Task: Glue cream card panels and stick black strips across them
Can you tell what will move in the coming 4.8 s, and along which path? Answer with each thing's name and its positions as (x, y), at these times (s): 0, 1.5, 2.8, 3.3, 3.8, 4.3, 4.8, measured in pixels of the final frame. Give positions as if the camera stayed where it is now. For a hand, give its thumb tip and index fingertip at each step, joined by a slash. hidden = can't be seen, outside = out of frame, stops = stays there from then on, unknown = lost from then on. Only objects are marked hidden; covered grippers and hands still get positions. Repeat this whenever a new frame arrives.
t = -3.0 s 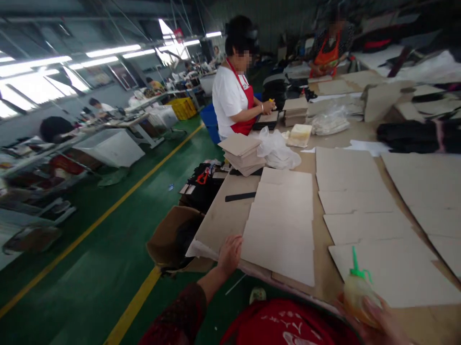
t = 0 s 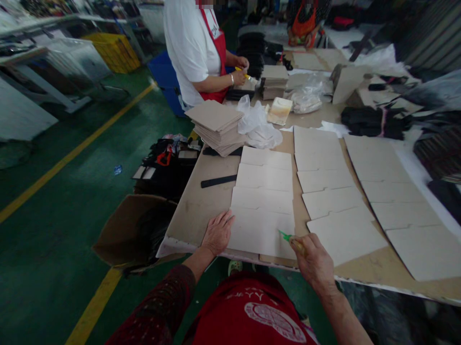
glue bottle with green nozzle: (297, 245) (305, 245) (254, 233) (259, 235) (310, 224) (298, 215) (298, 214)
left hand: (229, 229)/(236, 218) (229, 231)/(236, 218) (229, 231)/(236, 219) (229, 230)/(236, 219) (234, 211)/(238, 202) stops
right hand: (294, 243)/(294, 243) (298, 243)/(302, 243) (253, 233)/(252, 232) (257, 233)/(261, 234) (306, 222)/(313, 222) (294, 213)/(299, 214) (293, 212)/(297, 214)

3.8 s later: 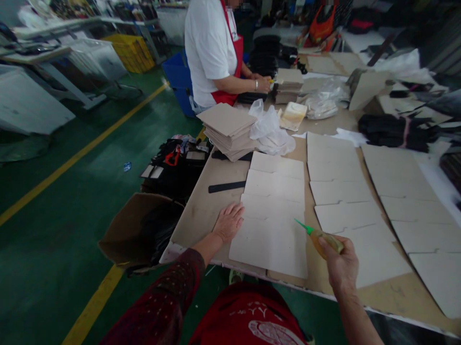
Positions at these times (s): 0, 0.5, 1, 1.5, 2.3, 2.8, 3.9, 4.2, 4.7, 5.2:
glue bottle with green nozzle: (324, 241) (311, 230) (311, 229) (312, 226) (267, 219) (268, 216) (311, 217) (317, 204) (309, 196) (312, 194)
left hand: (241, 219)/(246, 209) (241, 219)/(247, 210) (241, 220)/(247, 211) (241, 220)/(247, 211) (242, 221)/(246, 212) (242, 221)/(247, 213) (241, 210)/(244, 204) (246, 199)/(251, 193) stops
right hand: (320, 238)/(327, 239) (308, 228)/(312, 228) (306, 226)/(310, 228) (308, 224)/(311, 226) (264, 218)/(266, 218) (265, 215)/(267, 215) (309, 211)/(315, 214) (313, 201)/(318, 203) (305, 192)/(309, 195) (307, 192)/(311, 194)

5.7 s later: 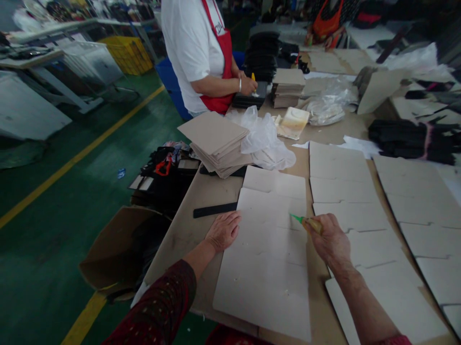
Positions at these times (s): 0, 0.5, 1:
glue bottle with green nozzle: (312, 224) (277, 219) (264, 215)
right hand: (307, 223)/(312, 224) (271, 218)/(276, 218) (261, 214)/(263, 213)

